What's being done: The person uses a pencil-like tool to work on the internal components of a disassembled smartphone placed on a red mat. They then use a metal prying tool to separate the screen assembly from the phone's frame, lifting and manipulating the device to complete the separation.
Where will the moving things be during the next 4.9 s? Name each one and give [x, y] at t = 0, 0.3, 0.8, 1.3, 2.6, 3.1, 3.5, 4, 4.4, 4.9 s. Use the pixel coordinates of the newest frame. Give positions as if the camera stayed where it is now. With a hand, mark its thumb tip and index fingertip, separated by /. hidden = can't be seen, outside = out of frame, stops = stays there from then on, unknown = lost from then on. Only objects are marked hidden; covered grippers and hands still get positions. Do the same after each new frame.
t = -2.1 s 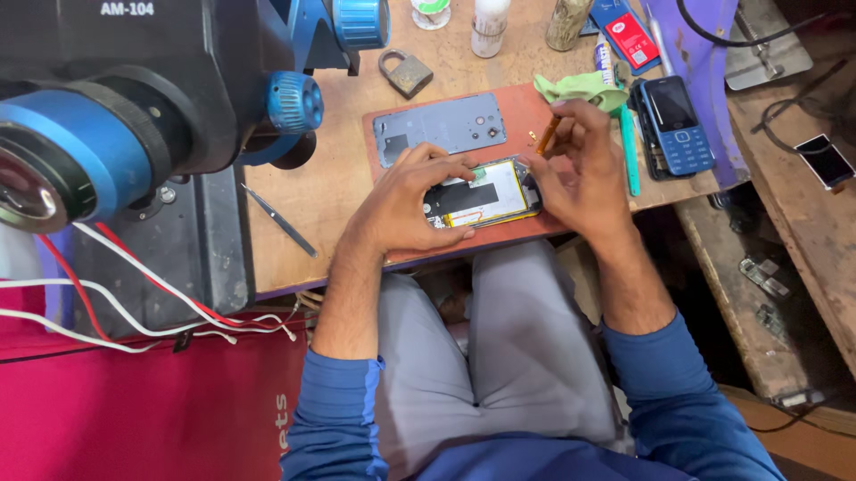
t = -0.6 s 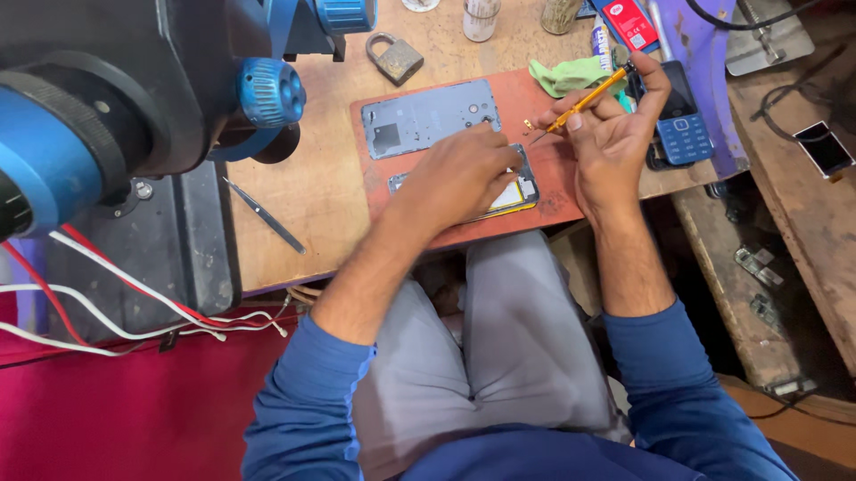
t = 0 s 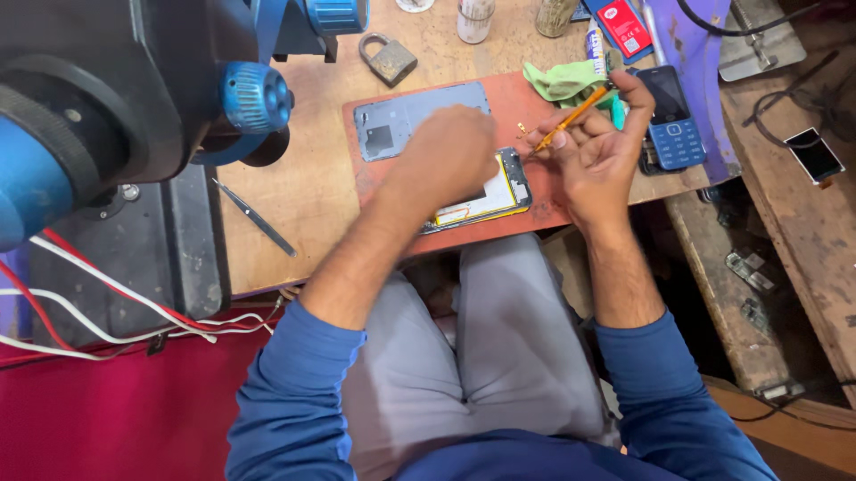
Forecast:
orange precision screwdriver: [572, 116] [564, 118] [555, 121] [536, 115] [539, 131] [536, 128] [572, 110] [545, 99] [565, 100] [548, 132]
left hand: [484, 156]/[478, 146] [423, 121]/[412, 119] [403, 129]/[406, 122] [423, 151]/[427, 143] [376, 110]/[386, 104] [378, 114]/[387, 107] [440, 144]/[438, 131] [486, 151]/[483, 148] [425, 125]/[430, 122] [404, 127]/[412, 97]
right hand: [555, 131]/[611, 83] [545, 135]/[596, 87] [532, 145]/[578, 92] [516, 140]/[544, 82] [530, 147]/[553, 101] [522, 150]/[552, 103] [551, 124]/[616, 76] [522, 116]/[584, 63] [547, 115]/[608, 71] [534, 152]/[578, 110]

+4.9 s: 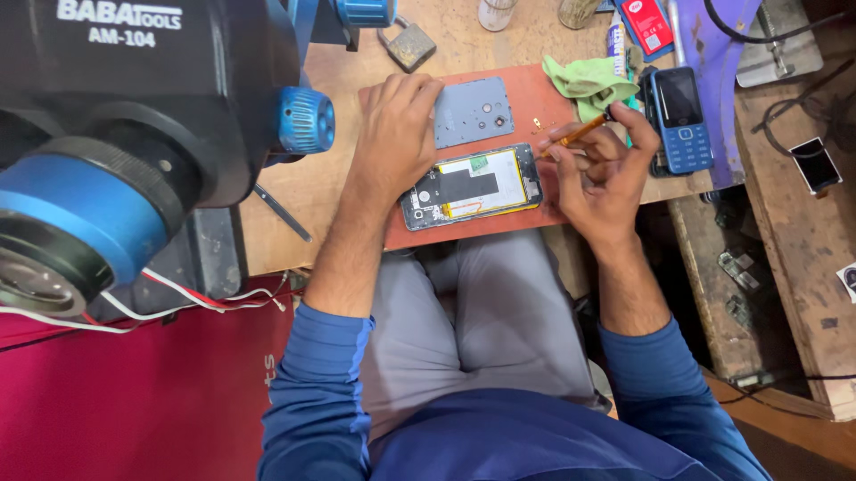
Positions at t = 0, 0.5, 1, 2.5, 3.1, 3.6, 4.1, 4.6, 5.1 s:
orange precision screwdriver: [578, 132] [548, 140] [538, 144] [564, 131] [613, 118] stops
left hand: [428, 115]/[439, 84] [418, 126]/[423, 102] [415, 135]/[431, 112] [472, 150]/[469, 136] [520, 163]/[525, 160] [522, 166]/[517, 154] [519, 152]/[511, 141] [525, 153]/[518, 154] [518, 167]/[519, 159]
right hand: [560, 151]/[613, 113] [530, 157]/[567, 117] [532, 164]/[552, 121] [546, 150]/[597, 101] [588, 128]/[672, 88] [589, 130]/[671, 88] stops

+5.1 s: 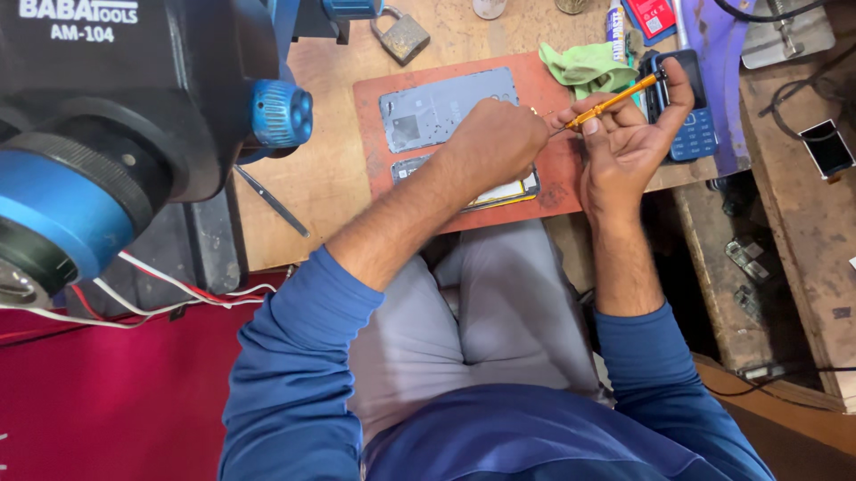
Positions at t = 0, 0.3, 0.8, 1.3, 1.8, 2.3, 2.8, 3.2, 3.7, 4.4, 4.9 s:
orange precision screwdriver: [607, 103] [605, 105] [603, 106] [602, 106] [569, 106] [535, 119] [531, 109] [536, 107] [526, 121] [546, 104] [543, 118]
left hand: [517, 154]/[518, 146] [517, 154]/[512, 142] [515, 159]/[518, 144] [517, 156]/[514, 143] [444, 104]/[432, 99] [430, 105]/[417, 105] [417, 96]/[423, 75] [438, 142]/[430, 78] [419, 108]/[413, 64] [460, 147]/[457, 134] [479, 158]/[475, 144]
right hand: [584, 114]/[667, 71] [584, 114]/[665, 73] [582, 116]/[662, 75] [580, 116]/[660, 73] [552, 129]/[612, 80] [522, 146]/[554, 96] [513, 129]/[539, 78] [520, 130]/[548, 75] [526, 147]/[538, 91] [524, 131]/[564, 68] [533, 130]/[573, 80]

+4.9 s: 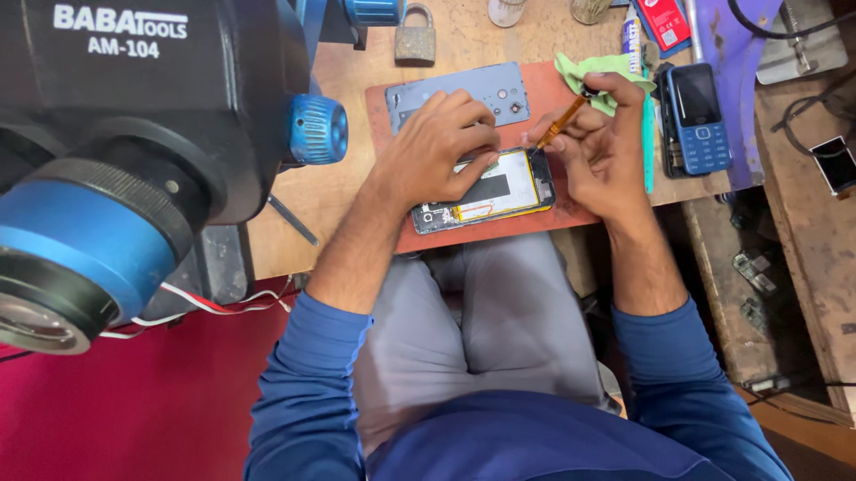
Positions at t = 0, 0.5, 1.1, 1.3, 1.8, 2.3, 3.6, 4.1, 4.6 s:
orange precision screwdriver: [560, 123] [621, 96] [614, 102] [602, 103] [578, 114] [560, 121] [569, 107] [571, 118] [603, 100]
left hand: [494, 162]/[491, 147] [523, 148]/[526, 147] [529, 147]/[525, 144] [514, 142]/[513, 135] [482, 238]/[445, 159] [467, 233]/[437, 156] [466, 231]/[435, 157] [468, 231]/[439, 157] [531, 156]/[526, 147]
right hand: [550, 135]/[593, 85] [600, 106]/[679, 61] [592, 109]/[673, 67] [580, 117]/[661, 73] [558, 131]/[610, 88] [555, 146]/[579, 95] [546, 135]/[596, 71] [557, 135]/[591, 84] [576, 121]/[650, 62]

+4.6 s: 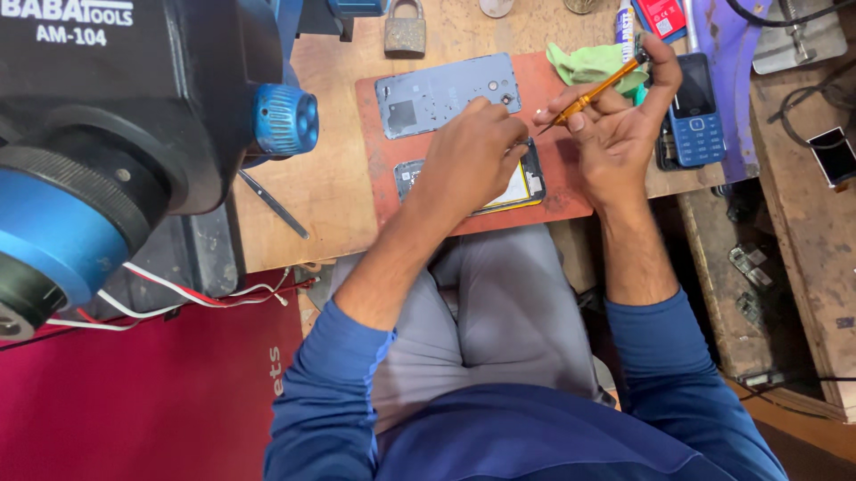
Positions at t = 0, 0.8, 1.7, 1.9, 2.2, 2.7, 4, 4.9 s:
orange precision screwdriver: [594, 92] [621, 86] [572, 100] [564, 106] [544, 111] [541, 107] [584, 95] [623, 87]
left hand: [523, 150]/[518, 142] [528, 134]/[522, 129] [437, 88]/[440, 67] [438, 89]/[439, 68] [424, 96]/[435, 75] [435, 130]/[417, 74] [485, 135]/[482, 121] [518, 149]/[515, 136]
right hand: [567, 114]/[641, 53] [592, 97]/[686, 47] [547, 123]/[608, 80] [541, 131]/[593, 86] [526, 130]/[559, 86] [529, 134]/[557, 79] [563, 113]/[625, 65] [591, 96]/[682, 52]

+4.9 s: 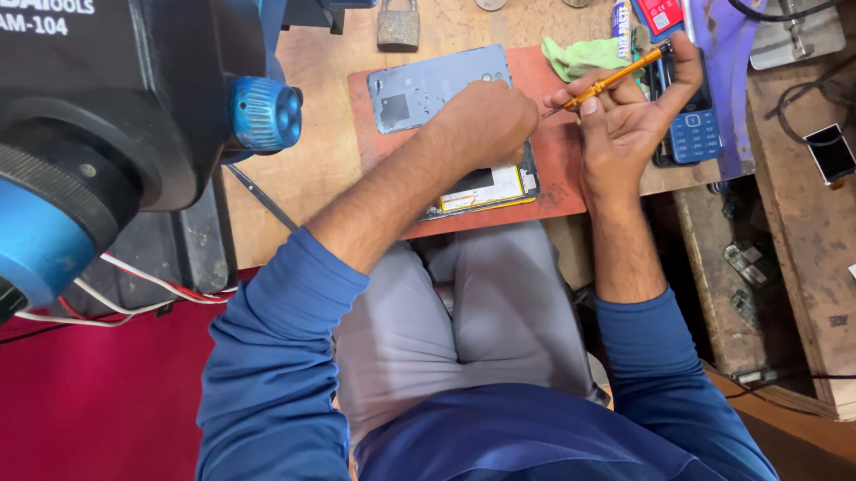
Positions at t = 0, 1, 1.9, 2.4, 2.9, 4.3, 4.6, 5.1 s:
orange precision screwdriver: [611, 80] [644, 89] [641, 83] [642, 82] [592, 77] [605, 50] [573, 60] [575, 67]
opened smartphone with exposed battery: [471, 180] [471, 180] [471, 180] [471, 180] [471, 180] [450, 153] [454, 151] [439, 152]
left hand: [508, 144]/[504, 131] [526, 150]/[511, 141] [433, 85]/[418, 77] [454, 80]/[440, 72] [425, 77]/[428, 54] [438, 206]/[411, 136] [437, 206]/[413, 141] [442, 180]/[407, 150]
right hand: [579, 90]/[670, 44] [609, 109]/[693, 44] [597, 105]/[663, 39] [598, 99]/[678, 36] [575, 96]/[638, 49] [595, 79]/[643, 18] [558, 92]/[562, 78] [535, 177]/[551, 150]

